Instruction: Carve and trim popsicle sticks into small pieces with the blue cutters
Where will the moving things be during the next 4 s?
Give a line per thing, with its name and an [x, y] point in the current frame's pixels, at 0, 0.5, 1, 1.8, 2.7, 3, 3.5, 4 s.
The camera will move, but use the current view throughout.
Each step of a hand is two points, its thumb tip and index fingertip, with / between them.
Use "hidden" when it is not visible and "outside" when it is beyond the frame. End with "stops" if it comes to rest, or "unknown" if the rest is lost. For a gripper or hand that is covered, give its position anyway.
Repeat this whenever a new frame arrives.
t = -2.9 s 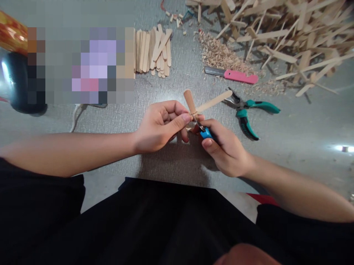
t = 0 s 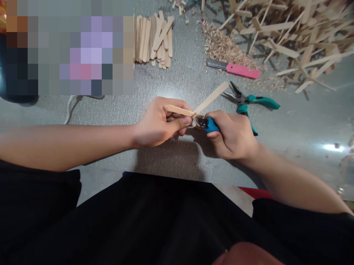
joined popsicle stick piece: [198, 110] [196, 106] [194, 106] [194, 105] [195, 110] [195, 109] [194, 102] [196, 104]
left hand: [205, 122]/[189, 127] [207, 116]/[192, 120] [201, 116]/[191, 122] [197, 113]/[188, 122] [196, 121]/[185, 130] [201, 119]/[186, 128] [204, 110]/[187, 117] [205, 111]/[189, 120]
right hand: [205, 136]/[202, 127] [205, 131]/[203, 122] [206, 130]/[203, 125] [203, 125]/[205, 126] [202, 126]/[215, 137] [201, 127]/[214, 136] [207, 124]/[211, 128] [205, 127]/[205, 128]

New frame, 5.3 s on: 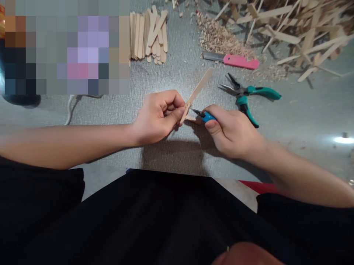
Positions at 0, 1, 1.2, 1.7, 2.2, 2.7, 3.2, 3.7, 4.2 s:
blue-handled cutters: [206, 116] [205, 116] [206, 116] [206, 116] [207, 115] [204, 116] [203, 115] [204, 114] [223, 119]
joined popsicle stick piece: [191, 100] [192, 99] [191, 99] [188, 93] [190, 98] [192, 99] [191, 96] [190, 96] [195, 111]
left hand: [201, 113]/[181, 118] [202, 108]/[180, 113] [201, 107]/[180, 113] [199, 102]/[177, 110] [202, 103]/[180, 111] [204, 105]/[181, 113] [200, 103]/[181, 112] [201, 104]/[181, 112] [203, 120]/[184, 123]
right hand: [200, 121]/[204, 125] [199, 120]/[204, 124] [199, 120]/[205, 124] [199, 120]/[210, 125] [200, 119]/[211, 123] [199, 120]/[201, 123] [199, 119]/[198, 121] [199, 117]/[200, 121] [199, 126]/[202, 114]

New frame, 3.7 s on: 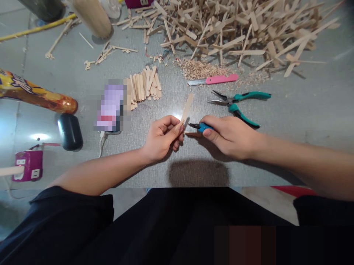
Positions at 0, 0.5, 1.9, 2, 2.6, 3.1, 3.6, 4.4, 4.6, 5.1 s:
blue-handled cutters: [202, 127] [217, 130] [215, 140] [215, 144] [207, 154] [212, 135] [209, 130] [223, 149] [217, 151] [214, 144]
joined popsicle stick piece: [184, 119] [191, 128] [194, 135] [192, 133] [187, 133] [180, 130] [184, 128] [193, 140] [193, 141] [191, 137]
smartphone with lit screen: [111, 107] [111, 107] [111, 107] [111, 107] [111, 107] [111, 107] [111, 107] [111, 107] [80, 151] [75, 150]
left hand: [192, 124]/[181, 131] [197, 135]/[186, 139] [186, 135]/[177, 146] [179, 130]/[178, 140] [194, 134]/[191, 136] [181, 124]/[175, 137] [186, 126]/[184, 130] [151, 127]/[146, 99] [100, 147]/[83, 109] [83, 164]/[69, 135]
right hand: [198, 131]/[202, 134] [198, 139]/[198, 129] [203, 138]/[198, 129] [201, 139]/[199, 132] [193, 146]/[195, 143] [196, 142]/[203, 133] [194, 135]/[200, 127] [203, 145]/[203, 141] [201, 147]/[201, 144] [200, 143]/[197, 140]

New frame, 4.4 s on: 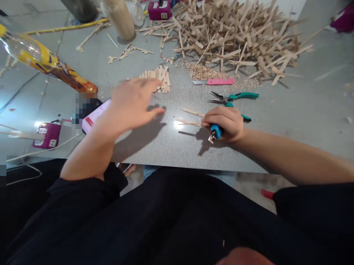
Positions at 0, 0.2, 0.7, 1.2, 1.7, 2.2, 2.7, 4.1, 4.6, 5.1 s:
blue-handled cutters: [215, 132] [211, 134] [209, 131] [206, 130] [206, 130] [205, 129] [216, 122] [205, 117] [205, 117] [204, 123]
joined popsicle stick piece: [192, 124] [192, 125] [190, 124] [189, 123] [189, 122] [188, 122] [193, 120] [193, 111] [192, 110] [192, 117]
smartphone with lit screen: [96, 118] [93, 129] [88, 130] [87, 121] [109, 112] [117, 106] [123, 101] stops
left hand: [158, 112]/[158, 88] [112, 127]/[104, 92] [94, 141]/[86, 114] [95, 129]/[85, 109] [118, 116]/[98, 95] [130, 109]/[110, 94] unknown
right hand: [200, 128]/[200, 125] [198, 130]/[198, 128] [197, 130]/[196, 127] [195, 132]/[194, 126] [196, 129]/[192, 126] [196, 128]/[193, 126] [204, 119]/[201, 121] [198, 125]/[197, 113] [197, 126]/[195, 111] [198, 131]/[198, 124]

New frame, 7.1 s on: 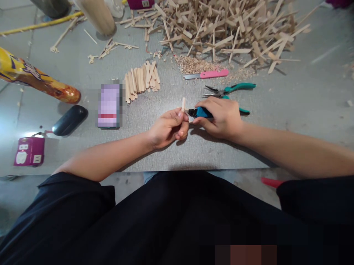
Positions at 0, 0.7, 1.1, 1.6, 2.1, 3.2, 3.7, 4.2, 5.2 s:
blue-handled cutters: [200, 113] [201, 113] [200, 117] [198, 119] [200, 112] [199, 114] [199, 113] [202, 109] [199, 111]
left hand: [188, 107]/[186, 121] [188, 110]/[185, 122] [191, 113]/[185, 124] [197, 115]/[188, 125] [186, 105]/[180, 116] [187, 107]/[179, 120] [188, 107]/[182, 120] [183, 103]/[178, 116] [185, 102]/[181, 117]
right hand: [192, 120]/[193, 111] [196, 121]/[193, 113] [196, 125]/[195, 118] [192, 125]/[191, 119] [197, 120]/[192, 111] [197, 120]/[193, 115] [193, 121]/[193, 112] [192, 117]/[196, 105] [196, 117]/[193, 109]

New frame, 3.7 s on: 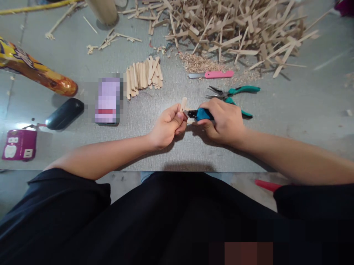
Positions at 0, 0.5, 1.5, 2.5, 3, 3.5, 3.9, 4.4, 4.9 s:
left hand: [193, 107]/[184, 121] [187, 102]/[181, 116] [188, 102]/[183, 117] [187, 109]/[179, 120] [192, 109]/[179, 127] [192, 111]/[181, 129] [189, 102]/[179, 119] [187, 105]/[178, 121] [188, 108]/[180, 123]
right hand: [196, 122]/[196, 113] [195, 118]/[199, 106] [199, 118]/[196, 110] [199, 119]/[196, 112] [199, 122]/[192, 110] [199, 123]/[191, 109] [201, 121]/[193, 111] [197, 120]/[192, 110] [192, 123]/[191, 104]

